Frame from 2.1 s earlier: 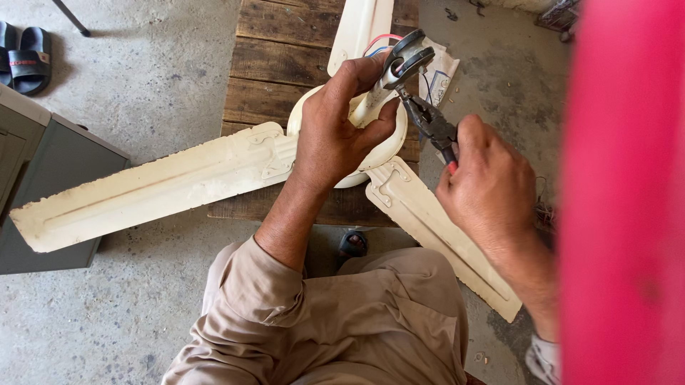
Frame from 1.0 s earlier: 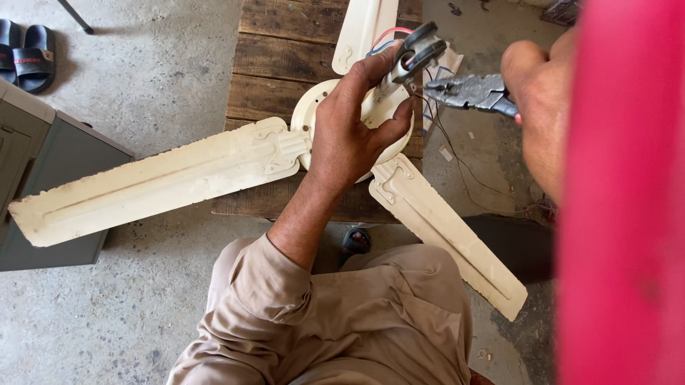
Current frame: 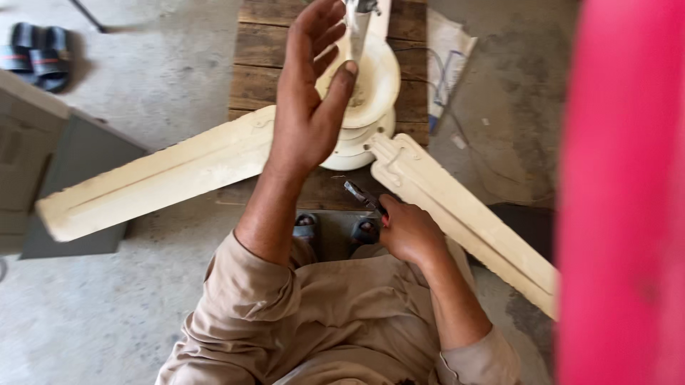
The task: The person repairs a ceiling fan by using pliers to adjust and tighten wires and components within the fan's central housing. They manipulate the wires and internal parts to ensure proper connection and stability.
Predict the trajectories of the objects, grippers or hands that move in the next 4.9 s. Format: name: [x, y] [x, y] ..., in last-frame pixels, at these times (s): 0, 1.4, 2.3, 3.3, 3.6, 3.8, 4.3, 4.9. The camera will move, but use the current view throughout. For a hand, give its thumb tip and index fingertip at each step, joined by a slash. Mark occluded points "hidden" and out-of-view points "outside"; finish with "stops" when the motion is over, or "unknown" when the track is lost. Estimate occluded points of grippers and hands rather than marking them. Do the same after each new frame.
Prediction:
cream three-blade ceiling fan: [353, 112] [364, 134] [364, 134] [364, 134] [364, 134] [364, 124] [369, 110] [362, 107]
red-handled pliers: [372, 203] [371, 201] [357, 188] [361, 194] stops
small metal wrench: hidden hidden hidden [370, 176] [425, 82] [418, 70] [431, 46] [437, 37]
left hand: [348, 68]/[326, 18] [290, 185]/[292, 185] [313, 176]/[313, 152] [374, 237]/[389, 228] [360, 101]/[353, 67] [384, 6]/outside outside outside/[420, 3]
right hand: [386, 229]/[386, 217] [369, 212]/[384, 201] [357, 213]/[367, 189] [394, 193]/[371, 192] [424, 112]/[407, 106] [426, 83]/[414, 78] [430, 49]/[438, 59] [440, 40]/[462, 62]

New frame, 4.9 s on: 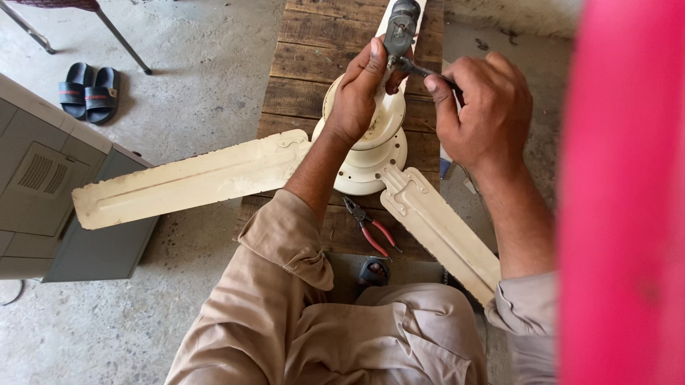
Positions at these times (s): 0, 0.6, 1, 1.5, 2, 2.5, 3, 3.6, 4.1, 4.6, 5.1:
cream three-blade ceiling fan: [365, 134] [361, 132] [361, 133] [367, 130] [355, 136] [351, 131] [348, 134] [348, 135] [341, 134] [343, 135] [350, 134]
small metal wrench: [428, 75] [421, 61] [420, 60] [415, 77] [416, 89] [423, 62] [412, 57] [412, 54] [411, 52] [432, 85] [437, 74]
left hand: [377, 41]/[413, 49] [385, 39]/[419, 49] [382, 36]/[415, 54] [386, 38]/[415, 39] [377, 47]/[399, 39] [378, 50]/[393, 49] [379, 52]/[395, 54] [381, 53]/[396, 53] [376, 50]/[389, 54] [384, 52]/[398, 55] [383, 56]/[402, 39]
right hand: [431, 77]/[450, 94] [434, 58]/[459, 57] [438, 52]/[458, 63] [415, 81]/[402, 91] [420, 93]/[426, 108] [441, 64]/[461, 66] [426, 55]/[444, 45] [414, 56]/[432, 43] [408, 53]/[430, 39] [422, 78]/[445, 95] [426, 73]/[443, 89]

